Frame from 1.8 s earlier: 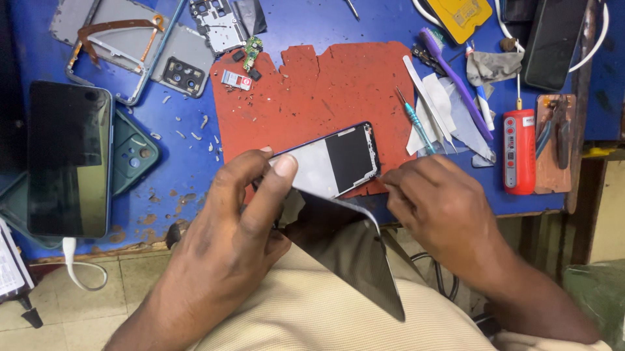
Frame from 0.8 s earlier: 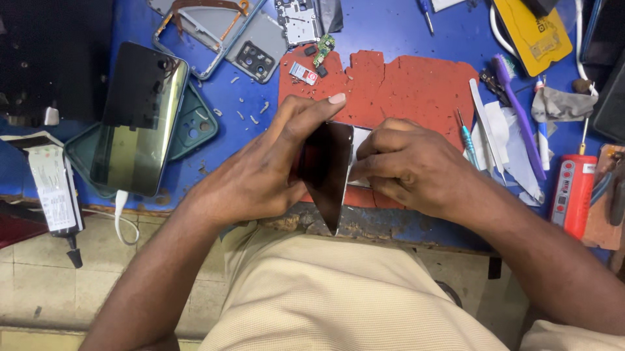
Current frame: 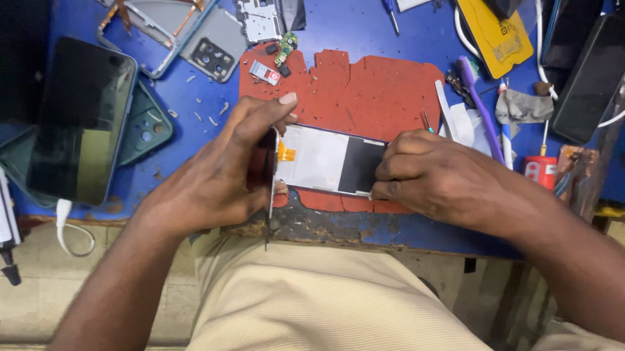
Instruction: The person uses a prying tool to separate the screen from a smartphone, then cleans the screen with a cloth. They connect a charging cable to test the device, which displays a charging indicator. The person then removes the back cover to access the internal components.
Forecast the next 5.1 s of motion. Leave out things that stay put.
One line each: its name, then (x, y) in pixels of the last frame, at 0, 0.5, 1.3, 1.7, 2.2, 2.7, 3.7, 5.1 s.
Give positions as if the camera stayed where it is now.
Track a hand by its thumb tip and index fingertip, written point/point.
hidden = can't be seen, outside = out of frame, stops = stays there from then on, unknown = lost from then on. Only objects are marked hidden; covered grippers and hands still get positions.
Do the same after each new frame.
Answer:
smartphone with loose screen panel: (330, 162) (315, 161) (312, 156) (310, 151) (306, 152) (312, 153) stops
purple toothbrush: (481, 107) (481, 107) (348, 208) (406, 204) (434, 189) (442, 204) (444, 117) (412, 172)
thin metal prying blade: (371, 196) (386, 200) (410, 206) stops
left hand: (279, 191)/(290, 98) (275, 192)/(263, 108) (283, 197)/(245, 127) (283, 191)/(244, 124) (281, 191)/(237, 122) (282, 194)/(239, 124) (278, 195)/(240, 127) (280, 207)/(239, 116)
right hand: (392, 210)/(373, 191) (418, 209)/(406, 195) (370, 229)/(367, 216) (409, 213)/(414, 194) (425, 210)/(429, 185) (436, 225)/(439, 210) (439, 137)/(443, 124) (431, 178)/(434, 164)

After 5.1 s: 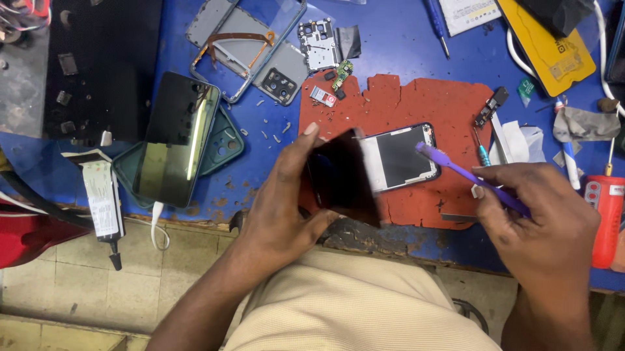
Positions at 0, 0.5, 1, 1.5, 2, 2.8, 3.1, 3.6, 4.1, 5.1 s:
smartphone with loose screen panel: (374, 163) (371, 162) (369, 163) (367, 164) (358, 167) (386, 164) (374, 168) (370, 169) (365, 173) (373, 144)
purple toothbrush: (475, 179) (529, 143) (513, 137) stops
left hand: (338, 212)/(310, 129) (334, 215)/(295, 144) (330, 220)/(286, 135) (324, 221)/(286, 135) (331, 217)/(290, 134) (367, 208)/(347, 124) (255, 175)/(224, 139) (213, 208)/(227, 205) (281, 189)/(278, 172) (366, 146)/(363, 113)
right hand: (490, 187)/(494, 173) (536, 166)/(543, 154) (406, 198)/(407, 188) (339, 203)/(341, 194) (480, 183)/(477, 186) (415, 204)/(404, 152) (411, 200)/(386, 158) (406, 199)/(374, 168) (401, 201)/(372, 169) (397, 179)/(396, 149)

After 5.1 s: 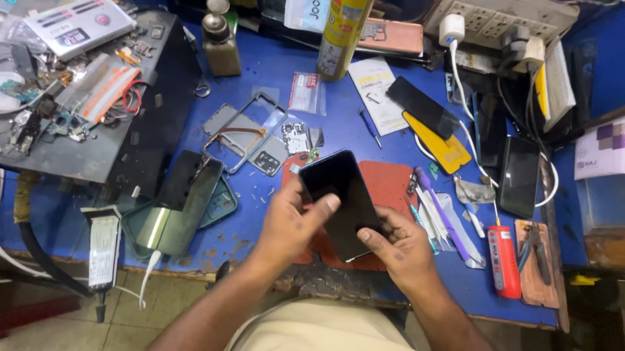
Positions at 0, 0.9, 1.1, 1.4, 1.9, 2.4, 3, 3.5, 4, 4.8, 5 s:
smartphone with loose screen panel: (342, 206) (336, 212) (335, 211) (334, 212) (346, 202) (348, 210) (354, 214) stops
small white cleaning cloth: (432, 222) (432, 222) (432, 222) (432, 222) (432, 222) (432, 222) (432, 222) (432, 222) (428, 231) (469, 213) (460, 211)
left hand: (336, 203)/(333, 181) (326, 190)/(325, 176) (326, 190)/(327, 174) (325, 185)/(327, 170) (337, 190)/(344, 170) (316, 169)/(303, 132) (202, 277)/(204, 270) (206, 317)/(202, 302) (264, 324)/(274, 299) (467, 237)/(480, 193) (458, 204)/(458, 194)
right hand: (362, 232)/(359, 210) (363, 237)/(371, 205) (364, 238)/(374, 203) (363, 237)/(373, 202) (368, 237)/(361, 208) (369, 244)/(364, 214) (464, 207)/(463, 194) (423, 232)/(432, 229) (427, 235)/(433, 234) (485, 195)/(474, 200) (480, 189)/(469, 197)

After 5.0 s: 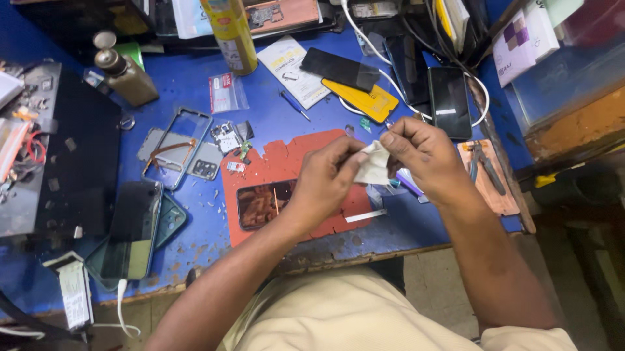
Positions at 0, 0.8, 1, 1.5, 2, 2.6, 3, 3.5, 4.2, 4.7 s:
small white cleaning cloth: (373, 164) (351, 146) (354, 155) (327, 149) (293, 150) outside outside outside (275, 181) (252, 208)
left hand: (368, 157)/(369, 149) (333, 145)/(331, 121) (327, 157)/(322, 108) (313, 143)/(298, 106) (309, 143)/(302, 97) outside outside outside (246, 198)/(229, 152) (266, 247)/(238, 194)
right hand: (387, 137)/(385, 149) (368, 144)/(372, 134) (375, 153)/(366, 146) (367, 150)/(355, 149) (315, 167)/(323, 152) outside outside outside (306, 211)/(290, 187) (276, 252)/(279, 213)

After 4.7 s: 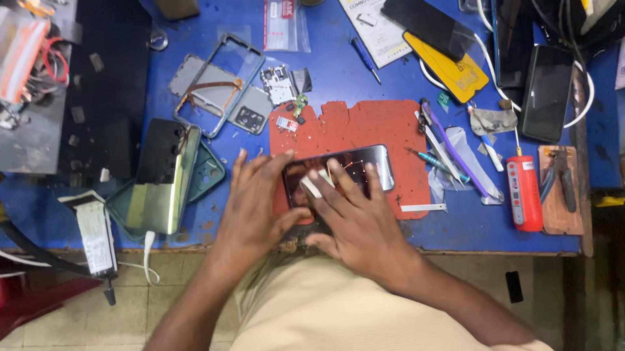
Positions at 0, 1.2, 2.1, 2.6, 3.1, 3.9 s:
smartphone with loose screen panel: (339, 176) (355, 178) (354, 176) (344, 174) stops
small white cleaning cloth: (316, 183) (308, 180) (328, 206) (338, 205) (323, 217) (320, 220)
left hand: (307, 217)/(288, 154) (282, 218)/(257, 170) (280, 216)/(259, 171) (289, 218)/(277, 168) (289, 216)/(278, 162) (288, 216)/(278, 161)
right hand: (320, 226)/(326, 181) (307, 233)/(309, 188) (328, 248)/(324, 207) (334, 227)/(330, 216) (334, 235)/(322, 218) (330, 235)/(316, 218)

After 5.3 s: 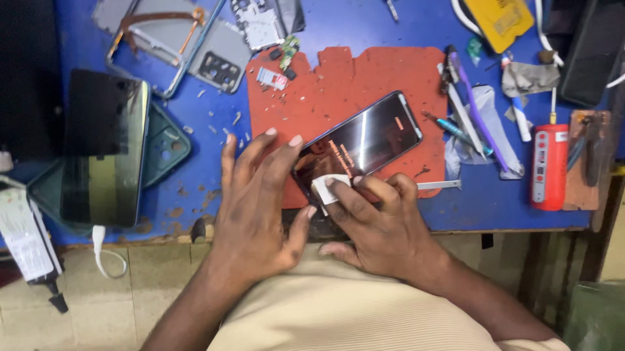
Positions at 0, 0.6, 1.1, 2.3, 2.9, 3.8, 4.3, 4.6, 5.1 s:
smartphone with loose screen panel: (356, 152) (354, 152) (354, 153) (360, 148) (356, 153) (353, 147) (350, 150) (352, 154) (349, 185)
small white cleaning cloth: (330, 188) (411, 118) (401, 109) (355, 173) (329, 166) (305, 154) (359, 165) (460, 122) (484, 140)
left hand: (307, 207)/(292, 141) (277, 199)/(257, 146) (287, 196)/(269, 140) (324, 211)/(306, 144) (322, 208)/(299, 144) (298, 213)/(269, 146) (317, 214)/(281, 149) (321, 210)/(289, 151) (306, 231)/(281, 197)
right hand: (331, 238)/(342, 190) (356, 184)/(372, 120) (373, 174)/(385, 116) (339, 233)/(343, 174) (320, 228)/(325, 169) (295, 224)/(307, 168) (346, 219)/(354, 166) (428, 163)/(447, 117) (361, 200)/(359, 131)

